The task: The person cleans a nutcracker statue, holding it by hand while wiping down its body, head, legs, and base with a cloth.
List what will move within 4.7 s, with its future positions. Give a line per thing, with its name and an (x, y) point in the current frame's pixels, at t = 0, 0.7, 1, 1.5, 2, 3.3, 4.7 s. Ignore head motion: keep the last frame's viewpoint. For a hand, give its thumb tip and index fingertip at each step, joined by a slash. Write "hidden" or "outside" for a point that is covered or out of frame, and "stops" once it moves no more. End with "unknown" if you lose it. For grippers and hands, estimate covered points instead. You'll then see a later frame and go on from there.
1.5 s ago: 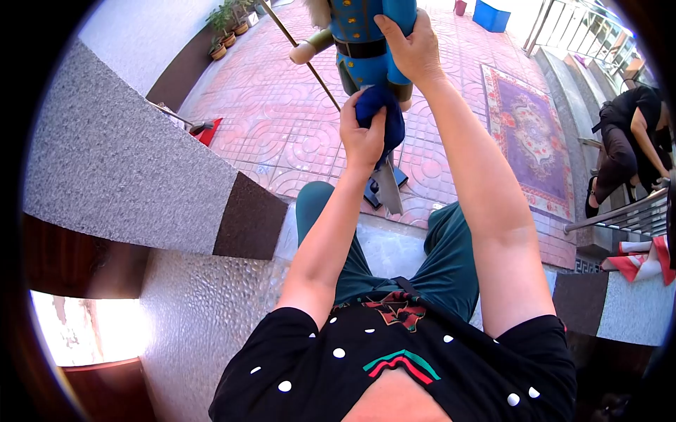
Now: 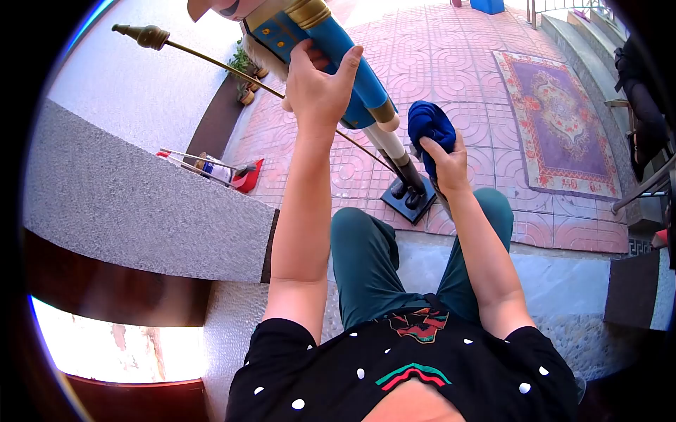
blue nutcracker soldier statue: (354, 90) (361, 80) stops
blue and gray cleaning cloth: (431, 135) (394, 101) (394, 111) (387, 101) (385, 127) (392, 140) (393, 138)
right hand: (423, 138)/(431, 125) (392, 96)/(392, 93) (389, 109)/(388, 103) (386, 102)/(389, 100) (380, 129)/(389, 113) (390, 130)/(385, 122) (386, 118)/(391, 117)

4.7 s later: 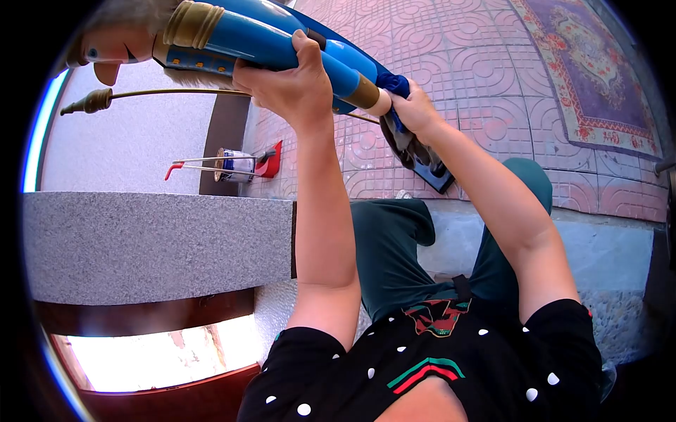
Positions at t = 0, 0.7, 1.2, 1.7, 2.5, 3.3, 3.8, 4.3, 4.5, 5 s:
blue nutcracker soldier statue: (322, 55) (323, 51) (319, 53) (319, 54) (345, 16) (311, 30) (309, 39) (304, 37) (295, 36) (302, 30)
blue and gray cleaning cloth: (397, 111) (390, 81) (385, 73) (391, 80) (411, 75) (385, 81) (281, 18) (352, 60) (291, 33) (341, 49)
left hand: (312, 33)/(242, 49) (308, 33)/(242, 51) (307, 35)/(242, 51) (312, 45)/(255, 54) (327, 16)/(290, 3) outside outside outside outside outside
right hand: (382, 89)/(390, 86) (368, 76)/(386, 52) (365, 71)/(383, 57) (373, 85)/(381, 68) (388, 78)/(404, 53) (365, 85)/(383, 61) (252, 13)/outside (339, 62)/(349, 38) (262, 21)/outside (334, 58)/(329, 30)

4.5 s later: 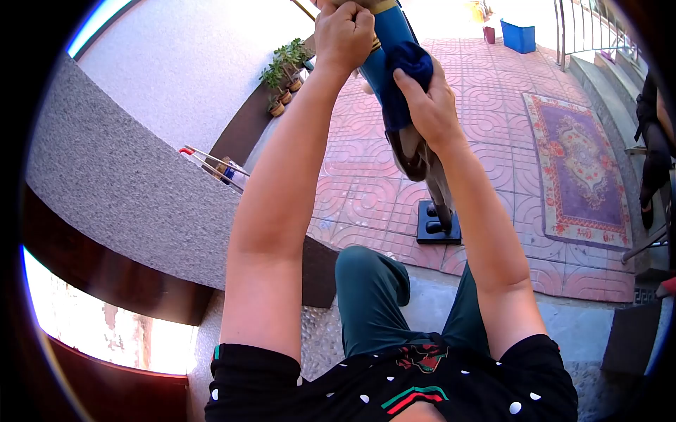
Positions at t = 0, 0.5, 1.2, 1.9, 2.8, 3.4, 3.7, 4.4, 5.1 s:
blue nutcracker soldier statue: (401, 95) (407, 94) (388, 75) (391, 89) (394, 85) (397, 90) (396, 92) stops
blue and gray cleaning cloth: (404, 93) (421, 118) (400, 118) (397, 86) (400, 93) (411, 121) (415, 108) (422, 112) (420, 111)
right hand: (395, 74)/(408, 59) (412, 123)/(419, 101) (389, 116)/(405, 91) (379, 79)/(402, 66) (385, 79)/(404, 72) (398, 111)/(416, 106) (400, 98)/(418, 96) (409, 100)/(421, 97) (409, 102)/(423, 97)

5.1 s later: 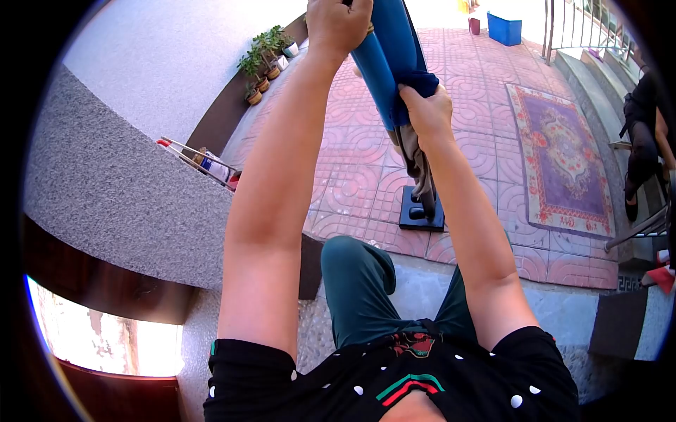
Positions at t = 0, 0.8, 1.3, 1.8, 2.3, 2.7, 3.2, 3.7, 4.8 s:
blue nutcracker soldier statue: (395, 80) (390, 77) (391, 78) (400, 81) (394, 80) (385, 72) (385, 83) (379, 71) (397, 89)
blue and gray cleaning cloth: (414, 97) (409, 87) (407, 101) (412, 110) (399, 108) (404, 98) (404, 108) (394, 97) (454, 202)
left hand: outside/(350, 2) outside/(352, 3) outside outside/(353, 2) outside/(365, 0) outside outside outside outside
right hand: (403, 87)/(417, 83) (396, 76)/(410, 78) (399, 82)/(414, 81) (396, 109)/(417, 99) (379, 110)/(415, 87) (386, 98)/(417, 75) (380, 116)/(419, 101) (372, 99)/(411, 86) (446, 194)/(445, 188)

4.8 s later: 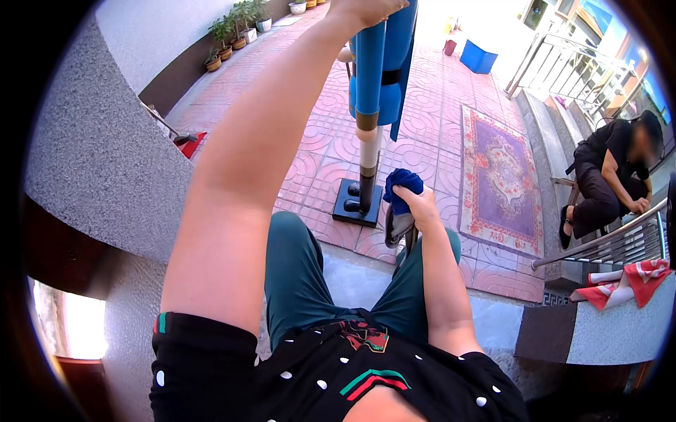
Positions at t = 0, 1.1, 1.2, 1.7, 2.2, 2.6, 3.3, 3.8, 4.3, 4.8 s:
blue and gray cleaning cloth: (401, 196) (384, 101) (389, 99) (396, 98) (396, 96) (411, 97) (396, 132) (396, 30) (416, 72) (424, 42)
left hand: outside (335, 89)/(360, 77) (336, 91)/(361, 77) (337, 97)/(361, 80) (337, 92)/(363, 78) (381, 103)/(366, 91) (388, 102)/(365, 88) (377, 113)/(354, 90) stops
right hand: (395, 188)/(394, 183) (361, 102)/(395, 83) (367, 98)/(392, 88) (377, 94)/(398, 88) (380, 91)/(393, 91) (407, 94)/(422, 85) (395, 137)/(398, 123) (401, 40)/(403, 10) (414, 75)/(422, 48) (427, 33)/(428, 9)

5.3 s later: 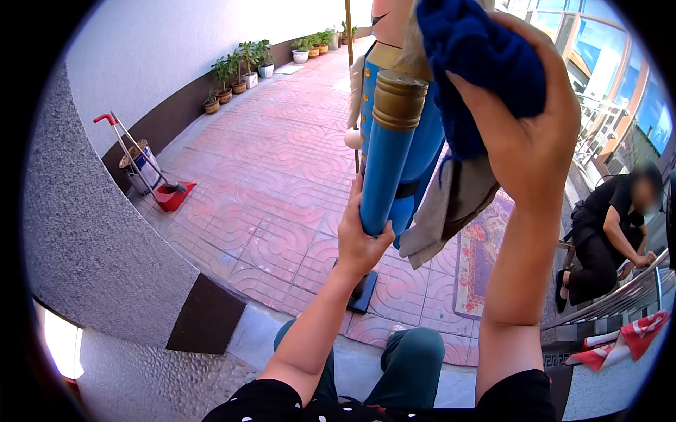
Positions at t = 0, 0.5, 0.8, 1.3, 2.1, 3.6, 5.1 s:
blue nutcracker soldier statue: (395, 185) (395, 184) (395, 177) (395, 171) (393, 169) (387, 181) (388, 178)
blue and gray cleaning cloth: (475, 95) (411, 90) (449, 96) (464, 19) (396, 12) (400, 74) (480, 62)
right hand: (454, 82)/(481, 26) (411, 5)/outside (450, 66)/(428, 40) outside outside (390, 37)/(353, 28) (492, 50)/outside

